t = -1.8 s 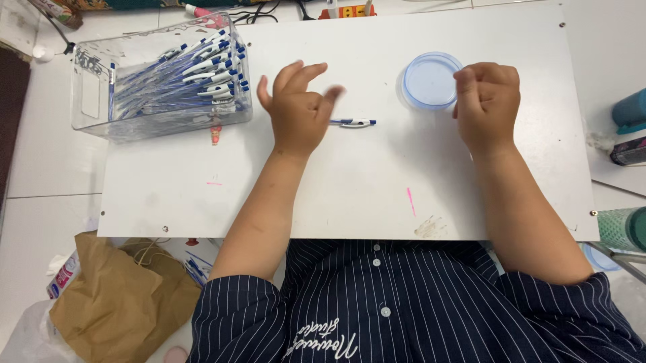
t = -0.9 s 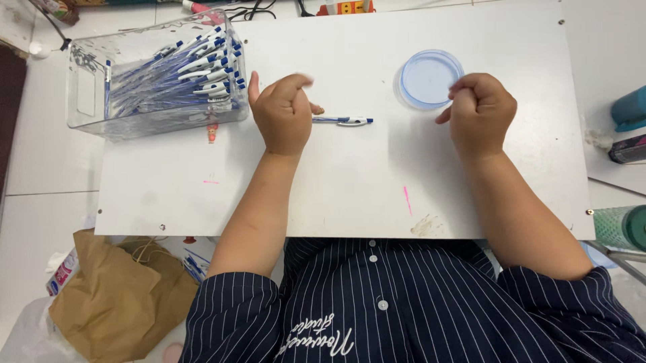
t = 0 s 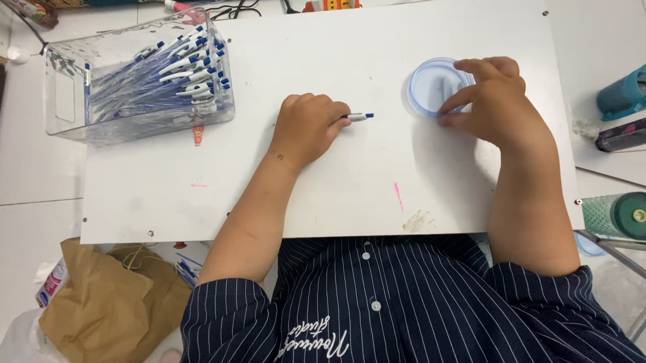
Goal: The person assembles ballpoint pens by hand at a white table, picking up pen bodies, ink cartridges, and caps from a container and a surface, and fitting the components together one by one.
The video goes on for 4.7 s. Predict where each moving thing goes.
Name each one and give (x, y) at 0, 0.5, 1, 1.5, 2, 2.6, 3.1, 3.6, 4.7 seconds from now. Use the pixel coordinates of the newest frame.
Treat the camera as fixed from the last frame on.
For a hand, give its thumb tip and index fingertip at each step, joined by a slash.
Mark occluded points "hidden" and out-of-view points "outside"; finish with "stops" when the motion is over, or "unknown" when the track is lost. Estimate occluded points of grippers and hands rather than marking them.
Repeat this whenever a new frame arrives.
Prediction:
clear pen barrel with white clip: (336, 118) (355, 122) (358, 123) (331, 104) (352, 115) (326, 100) (321, 101) (318, 107) (399, 91)
short dark blue pen plunger: hidden hidden hidden (405, 85) (375, 125) stops
thin blue ink refill: hidden hidden hidden hidden hidden (399, 89) (452, 76) (467, 84) (464, 83)
left hand: (344, 120)/(343, 120) (358, 118)/(361, 93) (359, 127)/(365, 116) (328, 108)/(336, 101) (345, 116)/(354, 110) (324, 103)/(333, 95) (322, 108)/(329, 98) (314, 113)/(318, 113) (411, 92)/(420, 66)
right hand: (445, 121)/(443, 113) (396, 109)/(390, 104) (398, 105)/(400, 109) (435, 82)/(434, 82) (390, 114)/(387, 108) (445, 87)/(438, 89) (497, 84)/(494, 90) (503, 90)/(509, 103) (507, 75)/(498, 89)

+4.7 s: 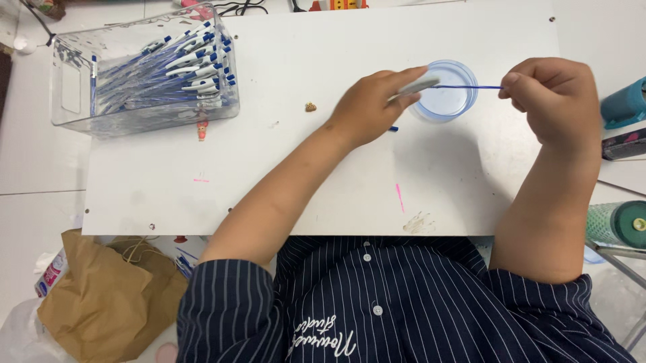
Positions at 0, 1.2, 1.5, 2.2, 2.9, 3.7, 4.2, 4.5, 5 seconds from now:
clear pen barrel with white clip: (404, 93) (344, 76) (348, 85) stops
short dark blue pen plunger: (392, 128) (392, 128) (392, 128) (393, 119) (408, 117) stops
thin blue ink refill: (468, 87) (360, 109) (344, 116) (337, 111) stops
clear pen barrel with white clip: hidden hidden hidden hidden hidden (357, 87) (366, 112) stops
left hand: (416, 94)/(426, 69) (330, 81)/(360, 69) (347, 85)/(357, 73) (337, 109)/(338, 106) (168, 55)/(174, 40) (356, 88)/(363, 82) (365, 115)/(375, 108) stops
right hand: (511, 80)/(502, 94) (397, 104)/(397, 105) (381, 113)/(383, 105) (403, 122)/(406, 118) (456, 77)/(459, 83) (422, 91)/(417, 83) (415, 97)/(411, 99) (417, 98)/(411, 110) (427, 90)/(425, 123)

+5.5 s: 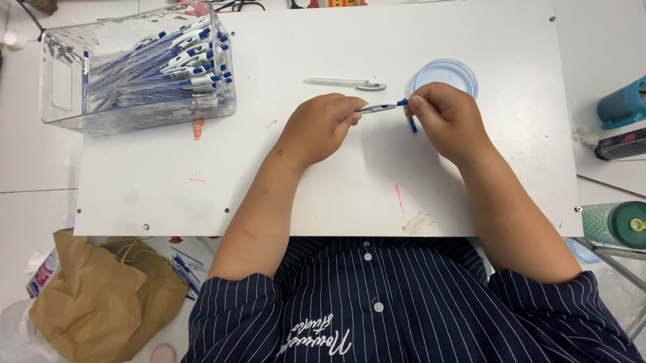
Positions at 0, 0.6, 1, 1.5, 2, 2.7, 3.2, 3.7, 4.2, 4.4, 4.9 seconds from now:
clear pen barrel with white clip: (358, 111) (358, 113) (350, 109) (346, 107) (354, 107) (330, 82) (376, 106) (344, 102) (349, 126) (348, 128) (344, 142)
left hand: (358, 115)/(366, 109) (356, 117)/(363, 110) (347, 113)/(354, 105) (345, 110)/(350, 101) (347, 105)/(361, 106) (328, 90)/(333, 80) (384, 106)/(388, 114) (340, 106)/(348, 100) (350, 130)/(357, 127) (347, 131)/(356, 127) (355, 122)/(355, 106)
right hand: (418, 97)/(408, 107) (418, 108)/(411, 97) (433, 100)/(428, 91) (403, 131)/(415, 127) (401, 120)/(397, 114) (387, 112)/(387, 100) (407, 84)/(387, 110) (451, 70)/(446, 81) (442, 89)/(441, 76) (446, 84)/(445, 76) (447, 82)/(447, 78)

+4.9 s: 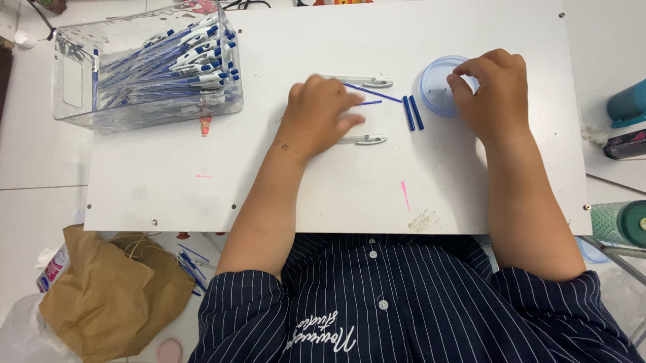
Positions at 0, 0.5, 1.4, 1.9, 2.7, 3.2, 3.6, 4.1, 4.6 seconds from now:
clear pen barrel with white clip: (352, 81) (352, 81) (352, 81) (352, 81) (359, 76) (352, 65) stops
thin blue ink refill: (360, 104) (362, 98) (351, 106) (339, 110) (339, 110) (339, 110) (339, 110) (339, 110) hidden
clear pen barrel with white clip: (348, 140) (348, 140) (348, 140) (353, 145) (341, 151) stops
thin blue ink refill: (371, 93) (367, 95) (355, 104) (349, 104) (349, 104) (349, 104) (349, 104) (349, 104) hidden
clear pen barrel with white clip: hidden hidden hidden hidden hidden hidden hidden (290, 64) (367, 105)
left hand: (361, 119)/(361, 102) (357, 98)/(350, 101) (352, 109)/(342, 110) (366, 147)/(360, 148) (357, 86)/(358, 71) (327, 71)/(315, 27) (178, 83)/(191, 69) (270, 76)/(289, 59) (363, 107)/(371, 104)
right hand: (455, 78)/(454, 74) (449, 77)/(450, 75) (458, 76)/(459, 70) (446, 87)/(448, 83) (430, 87)/(437, 82) (450, 75)/(457, 70) (466, 66)/(466, 65) (421, 87)/(419, 77) (412, 94)/(407, 99)

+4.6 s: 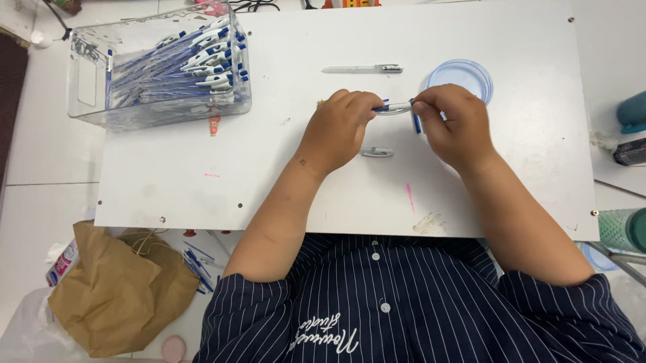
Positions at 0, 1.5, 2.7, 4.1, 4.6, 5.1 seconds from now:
clear pen barrel with white clip: (374, 109) (360, 105) (378, 97) (354, 94) stops
left hand: (371, 111)/(379, 108) (356, 105)/(368, 100) (381, 95)/(394, 104) (204, 50)/(201, 43) (199, 53)/(204, 70) (186, 52)/(205, 78)
right hand: (420, 99)/(414, 104) (417, 113)/(417, 96) (433, 81)/(412, 106) (501, 58)/(502, 64) (509, 59)/(510, 59) (515, 56)/(531, 41)

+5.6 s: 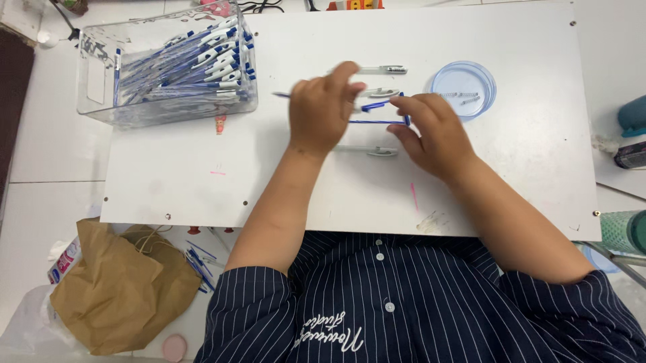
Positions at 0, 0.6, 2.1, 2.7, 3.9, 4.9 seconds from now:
clear pen barrel with white clip: (323, 94) (386, 101) (321, 63) (347, 102) (365, 101) (376, 109)
short dark blue pen plunger: hidden (426, 93) (451, 80) (422, 93) (408, 103) (408, 103)
thin blue ink refill: hidden hidden (395, 81) (387, 97) hidden hidden
left hand: (363, 84)/(355, 73) (373, 102)/(384, 93) (313, 71)/(321, 73) (360, 110)/(357, 101) (347, 98)/(377, 93) (368, 110)/(378, 101)
right hand: (391, 124)/(394, 100) (439, 87)/(432, 91) (484, 74)/(472, 86) (451, 83)/(450, 99) (419, 96)/(433, 123) (416, 104)/(409, 108)

